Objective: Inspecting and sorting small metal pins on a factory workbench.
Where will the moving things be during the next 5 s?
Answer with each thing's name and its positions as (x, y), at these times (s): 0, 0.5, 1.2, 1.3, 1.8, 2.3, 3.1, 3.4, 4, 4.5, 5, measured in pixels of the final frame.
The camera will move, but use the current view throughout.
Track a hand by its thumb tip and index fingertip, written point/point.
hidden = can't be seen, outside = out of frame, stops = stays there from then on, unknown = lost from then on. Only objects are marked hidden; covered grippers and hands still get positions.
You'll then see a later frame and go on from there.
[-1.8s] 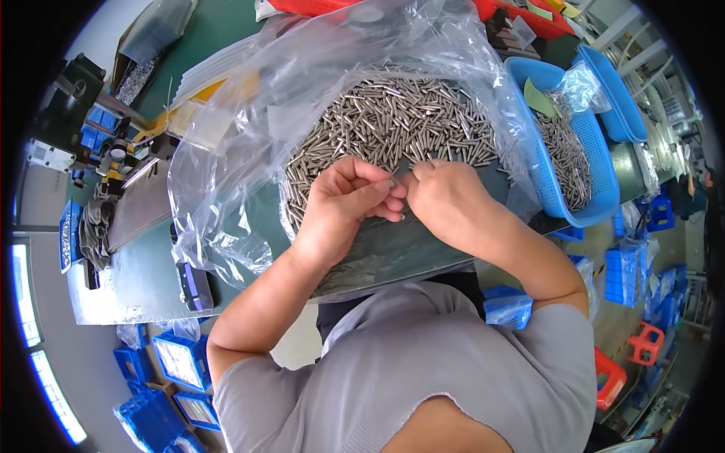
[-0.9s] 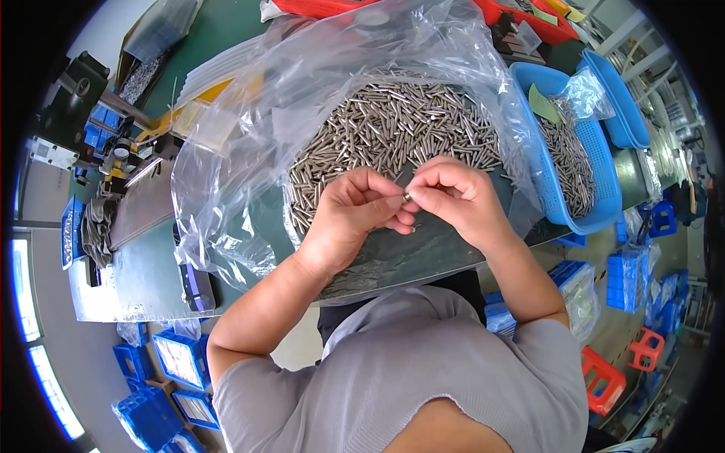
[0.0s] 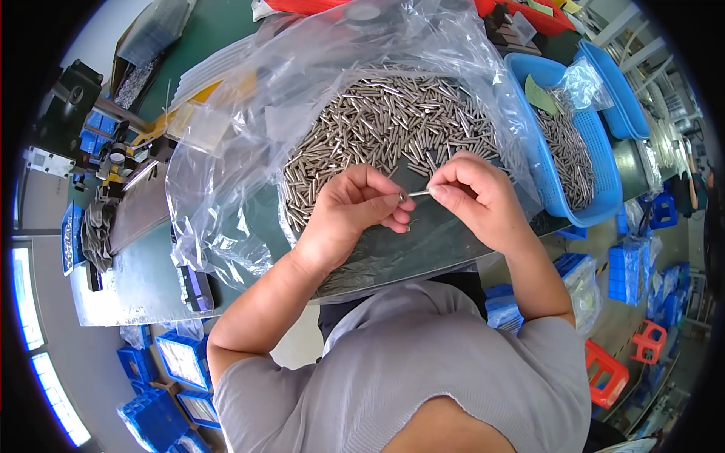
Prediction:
steel pin: (419, 194) (416, 197) (424, 194) (465, 168) hidden hidden hidden hidden hidden hidden hidden
steel pin: hidden hidden hidden hidden hidden hidden hidden (426, 183) (409, 181) (413, 195) (409, 199)
right hand: (437, 189)/(441, 186) (432, 194)/(437, 190) (442, 184)/(442, 186) (477, 157)/(465, 162) (430, 188)/(434, 178) (437, 191)/(442, 186) (435, 190)/(436, 189) (452, 165)/(448, 166) (431, 182)/(429, 173) (430, 195)/(434, 187) (415, 195)/(421, 194)

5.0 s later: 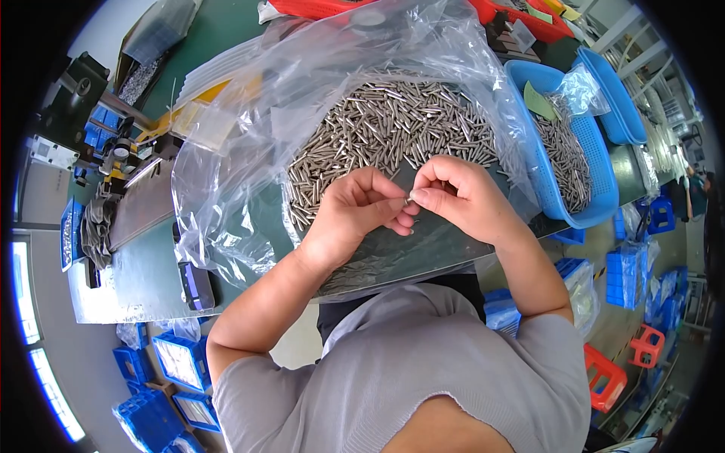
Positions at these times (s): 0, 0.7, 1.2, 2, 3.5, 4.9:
small metal ring gauge: (406, 202) (397, 201) (393, 184) (402, 197) stops
steel pin: (410, 199) (448, 182) hidden hidden hidden hidden
left hand: (398, 198)/(399, 197) (388, 200)/(390, 196) (383, 186)/(386, 181) (395, 194)/(396, 192) stops
right hand: (416, 196)/(422, 195) (470, 180)/(475, 177) (506, 164)/(509, 149) (430, 186)/(425, 182) (455, 194)/(459, 187) (442, 186)/(451, 187)

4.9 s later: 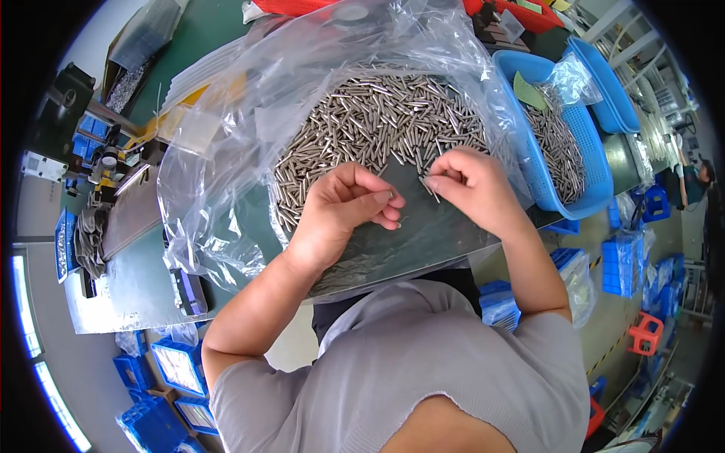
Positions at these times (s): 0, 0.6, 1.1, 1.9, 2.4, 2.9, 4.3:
steel pin: (425, 181) (408, 182) (397, 195) (438, 198) (459, 200) hidden (460, 201)
steel pin: hidden hidden hidden hidden (447, 169) (405, 191) hidden
right hand: (432, 181)/(441, 181) (424, 173)/(419, 176) (403, 192)/(401, 189) (433, 192)/(444, 183) (453, 160)/(449, 165) (419, 180)/(413, 185) (477, 194)/(485, 184)

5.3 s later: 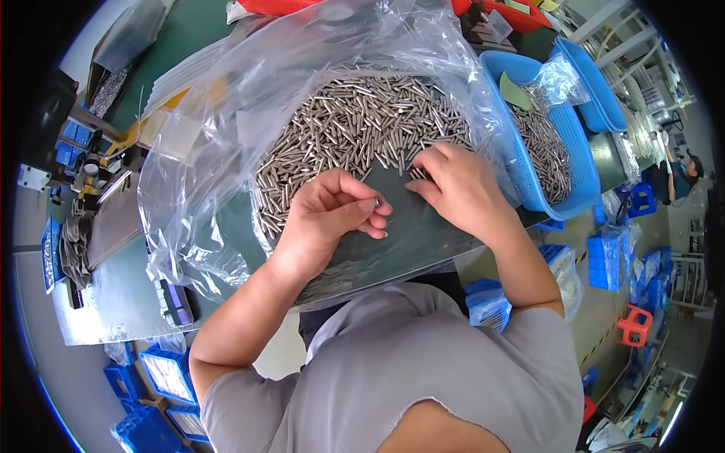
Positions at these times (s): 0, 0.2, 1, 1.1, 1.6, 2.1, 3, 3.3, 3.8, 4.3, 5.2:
steel pin: hidden (407, 193) (386, 195) (383, 198) (383, 199) (452, 156) hidden hidden hidden hidden hidden
steel pin: hidden hidden hidden hidden hidden (411, 190) (389, 190) (380, 197) (457, 161) hidden hidden
steel pin: hidden hidden hidden hidden hidden (407, 181) (407, 181) (407, 181) (407, 181) (404, 185) (383, 203)
right hand: (421, 184)/(424, 172) (414, 199)/(415, 187) (399, 194)/(395, 182) (395, 194)/(388, 181) (393, 197)/(393, 191) (465, 138)/(455, 134) (405, 180)/(401, 180) (386, 193)/(382, 191) (467, 138)/(456, 136) (420, 186)/(418, 178) (386, 199)/(393, 199)

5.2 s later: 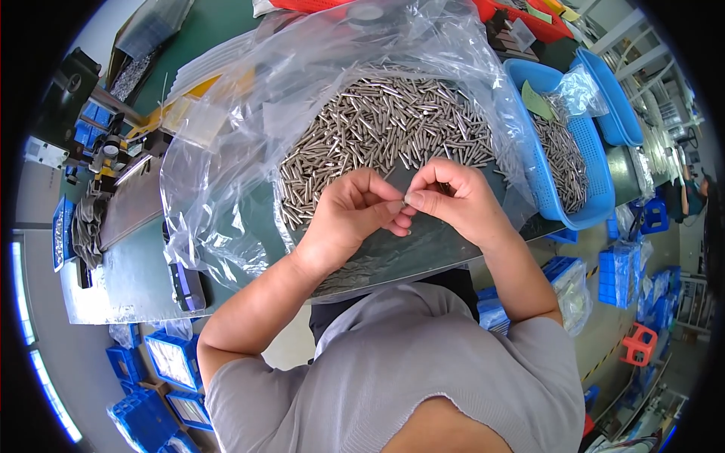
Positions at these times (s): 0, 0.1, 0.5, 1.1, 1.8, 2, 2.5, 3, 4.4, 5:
small metal ring gauge: (404, 203) (402, 206) (399, 195) (393, 188) (384, 192) (395, 188) (392, 190) (398, 196) (391, 186) (397, 195)
steel pin: (407, 202) (418, 195) (462, 170) (426, 223) hidden hidden hidden hidden hidden hidden
left hand: (398, 201)/(397, 200) (398, 201)/(396, 200) (391, 197)/(392, 192) (383, 188)/(386, 183) (377, 189)/(379, 189) (387, 187)/(390, 183) (383, 191)/(387, 188) (389, 195)/(391, 191) (380, 188)/(383, 183) (389, 193)/(392, 189)
right hand: (409, 198)/(416, 199) (407, 202)/(414, 201) (470, 163)/(463, 168) (435, 199)/(445, 194) (534, 172)/(541, 163) (581, 148)/(587, 136) (427, 181)/(422, 175) (424, 183)/(422, 180) (412, 177)/(413, 166) (429, 185)/(422, 179)

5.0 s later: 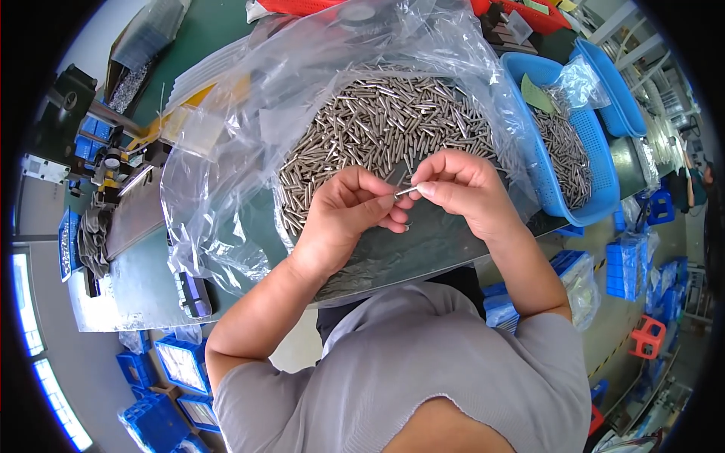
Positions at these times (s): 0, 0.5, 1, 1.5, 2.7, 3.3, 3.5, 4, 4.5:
steel pin: (401, 178) (401, 178) (401, 178) (401, 178) (404, 177) (400, 189) (398, 193) (408, 184) (414, 191)
right hand: (427, 186)/(420, 180) (410, 197)/(408, 190) (412, 195)/(411, 194) (411, 196)/(409, 190) (417, 164)/(418, 168) (401, 188)/(402, 186) (406, 182)/(407, 184) (420, 178)/(418, 171) (419, 172)/(421, 167)

